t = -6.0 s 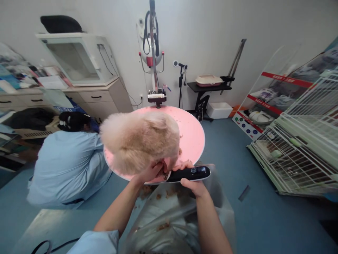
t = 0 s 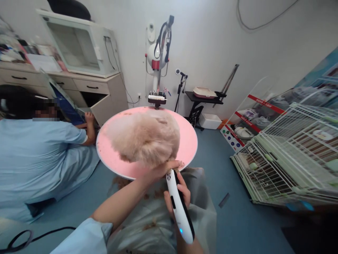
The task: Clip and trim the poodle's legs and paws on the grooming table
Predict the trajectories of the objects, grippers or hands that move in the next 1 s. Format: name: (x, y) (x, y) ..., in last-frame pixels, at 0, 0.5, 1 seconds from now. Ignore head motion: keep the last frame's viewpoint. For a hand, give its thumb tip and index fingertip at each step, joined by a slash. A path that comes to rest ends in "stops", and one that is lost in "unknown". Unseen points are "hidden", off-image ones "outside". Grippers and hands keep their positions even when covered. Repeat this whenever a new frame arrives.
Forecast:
white and black electric pet clipper: (180, 205) (185, 201) (183, 206)

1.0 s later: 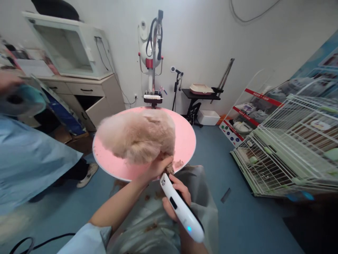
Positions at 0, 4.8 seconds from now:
white and black electric pet clipper: (181, 207) (202, 215)
apricot poodle: (139, 136) (160, 107)
left hand: (173, 158)/(173, 158) (160, 117)/(157, 123)
right hand: (166, 197)/(175, 187) (210, 206)/(198, 205)

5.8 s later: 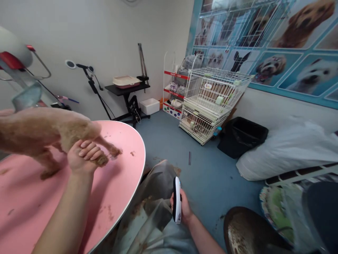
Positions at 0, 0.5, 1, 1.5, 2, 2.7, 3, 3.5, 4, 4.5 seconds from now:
white and black electric pet clipper: (177, 200) (178, 199) (177, 199) (178, 200) (178, 200) (178, 199) (178, 199) (167, 184) (134, 148) (108, 145)
apricot poodle: (48, 132) (68, 131) (74, 124) (69, 128) (68, 130) (61, 135) (57, 138) (58, 136) (54, 139) (48, 138)
left hand: (87, 144)/(83, 149) (82, 145)/(79, 146) (80, 149)/(81, 141) (79, 153)/(79, 145) (86, 153)/(87, 147) (91, 151)/(92, 146) (91, 149)/(91, 143) (100, 146)/(100, 141) (96, 145)/(96, 139) (98, 145)/(96, 143)
right hand: (178, 187)/(173, 198) (179, 187)/(173, 197) (179, 187)/(173, 197) (179, 186)/(174, 197) (179, 187)/(173, 197) (179, 187)/(174, 197) (179, 186)/(174, 196) (169, 179)/(164, 180) (124, 153)/(130, 147) (96, 156)/(97, 152)

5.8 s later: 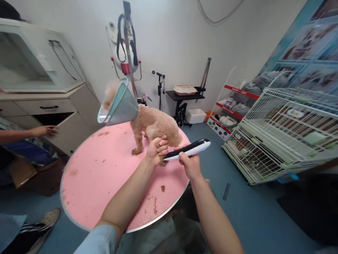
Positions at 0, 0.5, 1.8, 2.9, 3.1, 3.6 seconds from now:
white and black electric pet clipper: (187, 150) (194, 171) (185, 192) (185, 195) (184, 197) (193, 195)
left hand: (164, 140)/(165, 137) (166, 139)/(168, 138) (166, 142)/(165, 140) (170, 143)/(168, 140) (170, 143)/(168, 140) (168, 142)/(166, 139)
right hand: (179, 152)/(179, 150) (188, 172)/(191, 170) (173, 183)/(184, 174) (169, 186)/(172, 175) (170, 191)/(172, 181) (182, 190)/(189, 177)

